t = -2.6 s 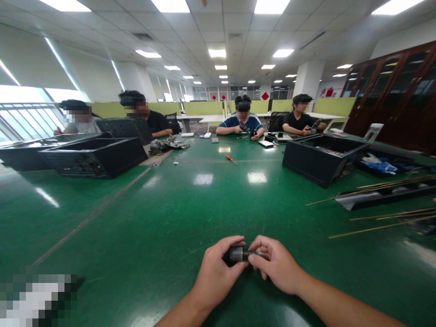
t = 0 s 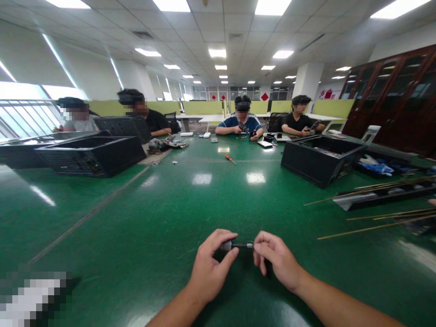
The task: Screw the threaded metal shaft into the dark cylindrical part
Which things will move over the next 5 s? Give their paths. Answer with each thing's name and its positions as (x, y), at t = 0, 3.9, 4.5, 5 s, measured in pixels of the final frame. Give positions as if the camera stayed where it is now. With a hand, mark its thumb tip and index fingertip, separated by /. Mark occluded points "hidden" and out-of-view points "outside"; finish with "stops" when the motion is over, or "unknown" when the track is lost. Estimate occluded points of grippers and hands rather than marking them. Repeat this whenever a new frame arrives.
dark cylindrical part with shaft: (226, 247) hidden (231, 253) (234, 254)
right hand: (253, 243)/(255, 251) (243, 287)/(227, 266) (249, 268)/(244, 248) (246, 266)/(245, 258)

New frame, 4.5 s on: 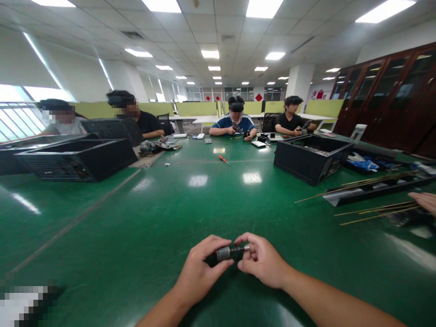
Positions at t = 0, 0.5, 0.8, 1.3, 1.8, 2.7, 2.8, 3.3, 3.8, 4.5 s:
dark cylindrical part with shaft: (222, 254) (224, 255) (224, 256) (222, 254) (222, 254) (216, 253) (217, 253) (215, 253) stops
left hand: (230, 261)/(232, 245) (231, 262)/(232, 249) (230, 263)/(231, 249) (230, 260)/(230, 245) (229, 261)/(231, 245) (223, 259)/(225, 244) stops
right hand: (240, 268)/(235, 248) (236, 266)/(236, 259) (236, 255)/(237, 258) (235, 254)/(237, 255) (236, 254)/(238, 255) (237, 252)/(239, 254) (236, 252)/(239, 254) (236, 252)/(239, 254) stops

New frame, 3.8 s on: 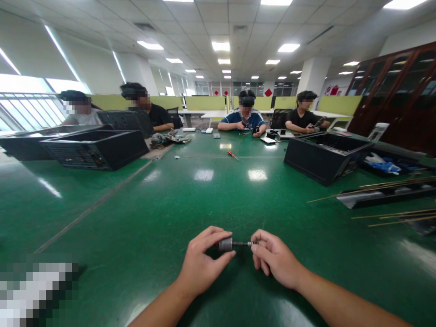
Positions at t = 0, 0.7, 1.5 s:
dark cylindrical part with shaft: (226, 244) (225, 244) (210, 222)

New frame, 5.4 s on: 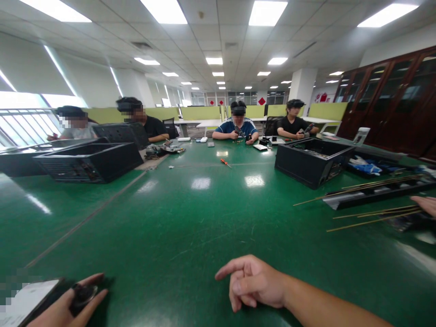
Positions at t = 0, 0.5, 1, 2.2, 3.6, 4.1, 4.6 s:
dark cylindrical part with shaft: hidden (216, 241) (216, 264) (218, 265) (214, 255) stops
small metal coil spring with sleeve: hidden (225, 237) (232, 263) (235, 264) (234, 260) (237, 258) (238, 257)
right hand: (232, 293)/(216, 281) (244, 261)/(244, 241) (242, 276)/(232, 261) (232, 271)/(232, 270) (235, 267)/(235, 263) (235, 264)/(236, 263) (237, 263)/(237, 262)

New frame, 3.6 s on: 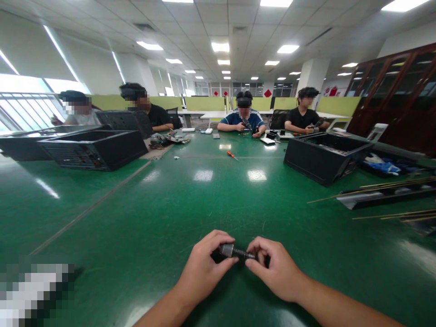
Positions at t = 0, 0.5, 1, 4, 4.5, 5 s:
dark cylindrical part with shaft: (227, 250) (226, 248) (224, 247) (106, 292) (106, 292) (150, 252)
small metal coil spring with sleeve: (247, 256) (250, 253) (252, 253) hidden hidden (143, 238)
right hand: (248, 263)/(248, 258) (249, 260)/(249, 258) (250, 259)/(250, 257) (244, 267)/(231, 277) (243, 271)/(231, 280) (244, 289)/(228, 257)

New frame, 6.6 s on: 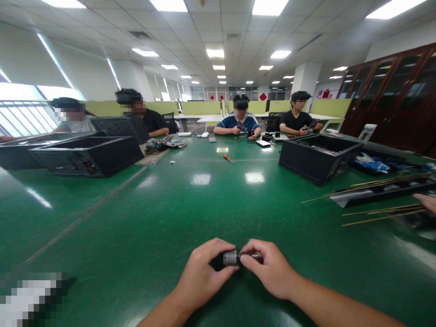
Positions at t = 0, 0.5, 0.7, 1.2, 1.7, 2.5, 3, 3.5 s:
dark cylindrical part with shaft: (230, 258) (228, 256) (227, 255) (224, 254) (223, 252) (206, 229) (169, 253) (94, 299)
small metal coil spring with sleeve: (248, 256) (247, 254) (248, 253) (247, 252) (249, 248) (250, 250) (245, 256) (239, 275)
left hand: (234, 265)/(236, 253) (232, 264)/(234, 249) (231, 261)/(233, 247) (230, 260)/(231, 245) (229, 258)/(229, 244) (212, 233)/(208, 222) unknown
right hand: (240, 259)/(241, 262) (241, 258)/(241, 258) (242, 258)/(242, 256) (242, 258)/(243, 254) (244, 254)/(245, 252) (244, 255)/(245, 251) (239, 265)/(240, 260) (240, 277)/(230, 283)

